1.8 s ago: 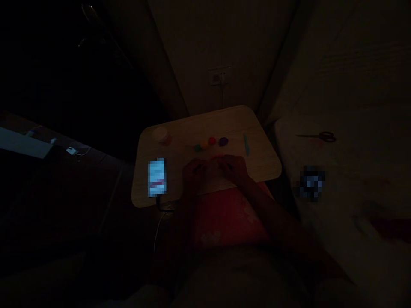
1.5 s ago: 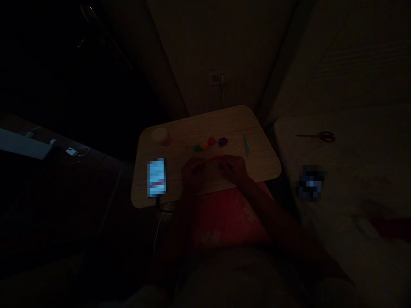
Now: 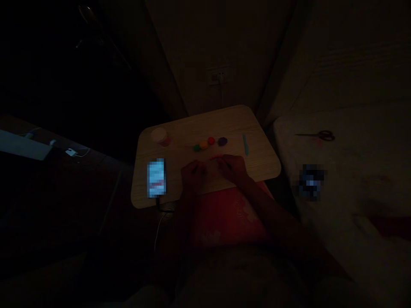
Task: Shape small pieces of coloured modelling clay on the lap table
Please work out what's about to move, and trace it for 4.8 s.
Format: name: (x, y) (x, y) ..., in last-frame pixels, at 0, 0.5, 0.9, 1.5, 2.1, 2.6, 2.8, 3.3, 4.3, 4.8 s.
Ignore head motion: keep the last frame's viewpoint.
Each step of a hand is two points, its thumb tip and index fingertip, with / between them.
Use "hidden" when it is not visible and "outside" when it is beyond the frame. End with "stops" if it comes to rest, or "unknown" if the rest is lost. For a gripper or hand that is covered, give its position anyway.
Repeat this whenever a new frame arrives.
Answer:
left hand: (203, 163)/(205, 171) (202, 161)/(203, 160) (203, 162)/(205, 163) (202, 162)/(205, 162) (207, 166)/(205, 169) (201, 160)/(204, 156) (202, 161)/(205, 160) (205, 164)/(206, 168) (207, 165)/(205, 166) (203, 162)/(204, 162)

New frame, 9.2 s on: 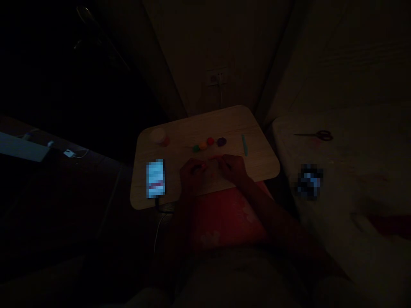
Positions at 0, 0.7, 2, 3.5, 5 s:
right hand: (218, 159)/(217, 168) (218, 159)/(216, 168) (212, 161)/(210, 158) (211, 163)/(209, 162) (210, 166)/(210, 165)

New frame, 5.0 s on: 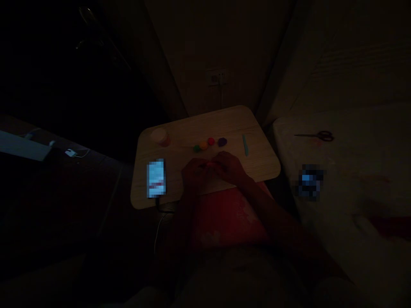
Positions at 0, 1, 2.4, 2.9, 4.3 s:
left hand: (210, 165)/(210, 164) (210, 164)/(207, 163) (214, 175)/(217, 169) (209, 164)/(210, 164) (209, 166)/(209, 170)
right hand: (211, 166)/(211, 165) (212, 164)/(210, 161) (220, 159)/(216, 153) (220, 163)/(212, 158) (209, 170)/(206, 166)

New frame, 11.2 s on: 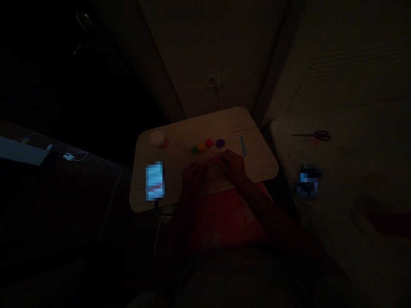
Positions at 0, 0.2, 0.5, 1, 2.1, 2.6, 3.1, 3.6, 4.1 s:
left hand: (205, 164)/(208, 171) (204, 165)/(208, 171) (205, 165)/(208, 171) (205, 165)/(208, 170) (213, 169)/(210, 154) (211, 166)/(210, 164) (211, 166)/(211, 160) (209, 164)/(211, 163) (205, 162)/(207, 161)
right hand: (214, 159)/(215, 162) (217, 158)/(216, 164) (219, 157)/(219, 163) (218, 157)/(214, 157) (226, 150)/(225, 154) (223, 152)/(219, 157) (218, 156)/(218, 157) (219, 155)/(216, 155) (220, 154)/(216, 152)

